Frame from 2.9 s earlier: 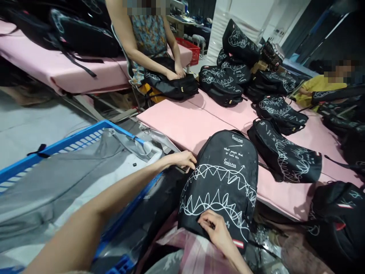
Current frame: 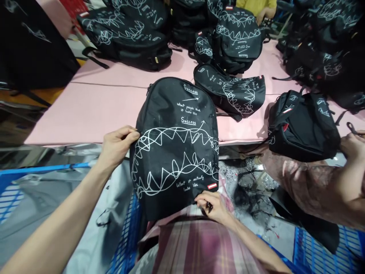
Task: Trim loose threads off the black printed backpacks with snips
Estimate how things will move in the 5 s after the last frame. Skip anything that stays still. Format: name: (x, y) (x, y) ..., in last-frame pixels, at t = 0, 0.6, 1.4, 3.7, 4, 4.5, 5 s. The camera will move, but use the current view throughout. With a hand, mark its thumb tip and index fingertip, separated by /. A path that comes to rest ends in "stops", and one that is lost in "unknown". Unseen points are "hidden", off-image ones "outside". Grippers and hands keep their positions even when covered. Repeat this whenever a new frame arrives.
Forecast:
black backpack with white print: (177, 148) (173, 164) (169, 153) (167, 153) (162, 155) (160, 160) (161, 161)
small black thread snips: (208, 205) (196, 159) (202, 186) (192, 191) (184, 188) (171, 183) (169, 192)
left hand: (138, 133)/(136, 138) (180, 139)/(189, 131) (162, 187)/(163, 202) (111, 136)/(119, 132) (174, 145)/(184, 128) (165, 167)/(187, 140) (172, 153)/(192, 135)
right hand: (200, 200)/(194, 205) (191, 155)/(189, 151) (186, 183)/(188, 182) (186, 185)/(175, 179) (181, 192)/(165, 194) (181, 180)/(169, 174) (179, 191)/(166, 194)

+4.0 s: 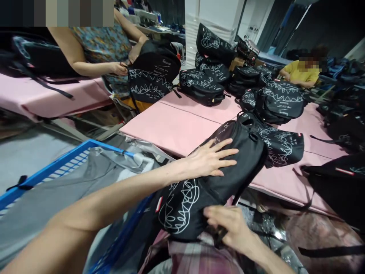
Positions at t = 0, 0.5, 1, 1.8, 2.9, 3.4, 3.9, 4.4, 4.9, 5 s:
black backpack with white print: (211, 179) (206, 182) (205, 183) (210, 174) (208, 187) (216, 175) (229, 187) (291, 165) (235, 138) (227, 128)
small black thread snips: (216, 217) (205, 207) (203, 214) hidden hidden hidden hidden outside (316, 122) (299, 119)
left hand: (222, 174)/(235, 164) (207, 189)/(235, 175) (212, 179)/(237, 171) (193, 207)/(187, 217) (222, 152)/(219, 156) (244, 119)/(235, 110) (239, 136)/(225, 146) outside/(322, 87) (219, 98)/(212, 110) (199, 73)/(195, 85)
right hand: (215, 220)/(203, 215) (214, 208)/(206, 197) (211, 219)/(202, 215) (196, 229)/(189, 223) (203, 227)/(185, 232) (211, 209)/(197, 213) unknown

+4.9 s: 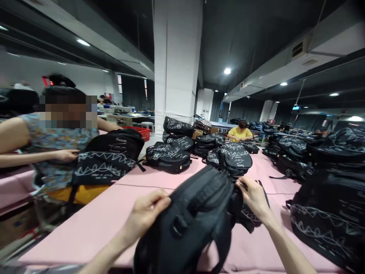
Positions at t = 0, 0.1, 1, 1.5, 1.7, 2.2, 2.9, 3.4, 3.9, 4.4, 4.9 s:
black backpack with white print: (188, 225) (180, 217) (183, 210) (178, 209) (176, 212) (175, 212) (175, 218) (187, 213) (181, 211) (184, 206) (185, 212)
small black thread snips: (242, 186) (230, 188) (220, 178) (211, 169) (207, 165) (198, 157) (212, 169) (213, 167) (215, 163) (213, 194) (216, 190)
left hand: (169, 193)/(166, 202) (153, 178)/(151, 184) (194, 210)/(191, 195) (197, 215)/(193, 184) (196, 222)/(194, 193) (160, 188)/(164, 197) (172, 169)/(167, 178) (182, 194)/(186, 189) (194, 204)/(189, 205) (192, 162)/(191, 166) (179, 194)/(174, 208)
right hand: (238, 184)/(238, 188) (227, 184)/(227, 188) (210, 175)/(209, 175) (197, 169)/(196, 172) (183, 172)/(181, 174) (187, 159)/(197, 163) (202, 177)/(206, 179) (202, 173)/(209, 176) (206, 166)/(208, 171) (204, 194)/(202, 197) (205, 190)/(209, 195)

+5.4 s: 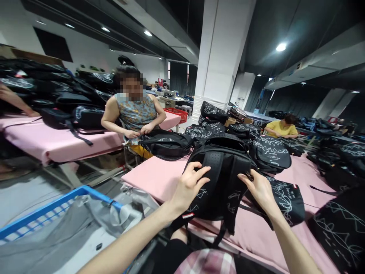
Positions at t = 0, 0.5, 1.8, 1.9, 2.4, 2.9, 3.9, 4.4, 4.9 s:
black backpack with white print: (218, 184) (214, 186) (236, 201) (233, 203) (209, 235) (208, 234) (206, 236) stops
small black thread snips: (249, 176) (221, 186) (301, 186) (310, 186) (237, 220) (236, 219) (234, 223) (240, 257) (252, 224)
left hand: (207, 178)/(208, 169) (200, 171)/(200, 174) (221, 166)/(224, 172) (227, 151)/(230, 157) (204, 218)/(206, 221) (204, 218)/(206, 221) (194, 255)/(194, 234) outside/(185, 239) (180, 243)/(184, 225)
right hand: (240, 175)/(245, 177) (223, 188)/(220, 178) unknown

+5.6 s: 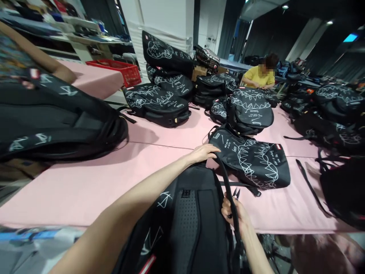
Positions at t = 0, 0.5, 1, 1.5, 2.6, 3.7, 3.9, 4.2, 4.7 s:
black backpack with white print: (185, 225) (191, 218) (190, 226) (193, 243) (187, 246) (185, 249) (185, 250) (186, 251) (182, 262)
small black thread snips: (236, 196) (244, 198) (244, 203) (243, 209) (243, 198) (240, 200) (242, 201) (243, 201) (235, 214)
left hand: (216, 156)/(219, 153) (224, 157)/(213, 158) (204, 158)/(203, 153) (218, 200)/(214, 195) (227, 201)/(222, 198) (227, 205)/(222, 196) (226, 204)/(222, 197) (226, 204)/(222, 198) (219, 211)/(217, 205)
right hand: (228, 198)/(227, 197) (238, 195)/(228, 202) unknown

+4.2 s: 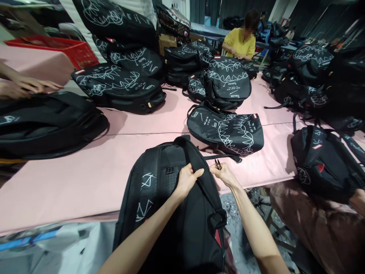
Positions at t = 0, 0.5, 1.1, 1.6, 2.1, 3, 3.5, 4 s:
black backpack with white print: (171, 209) (169, 216) (162, 200) (157, 212) (165, 220) (168, 222) (172, 218) (171, 213)
small black thread snips: (218, 164) (212, 175) (210, 201) (208, 201) (185, 160) (191, 196) (192, 198) (189, 157)
left hand: (205, 170)/(202, 167) (198, 176)/(198, 173) (123, 141)/(129, 141) (119, 144)/(127, 146) unknown
right hand: (208, 170)/(218, 174) (204, 179)/(201, 182) (200, 201)/(200, 187) (196, 203)/(197, 184) (178, 161)/(179, 160) (191, 187)/(191, 192) (193, 188)/(193, 192) (188, 164)/(190, 156)

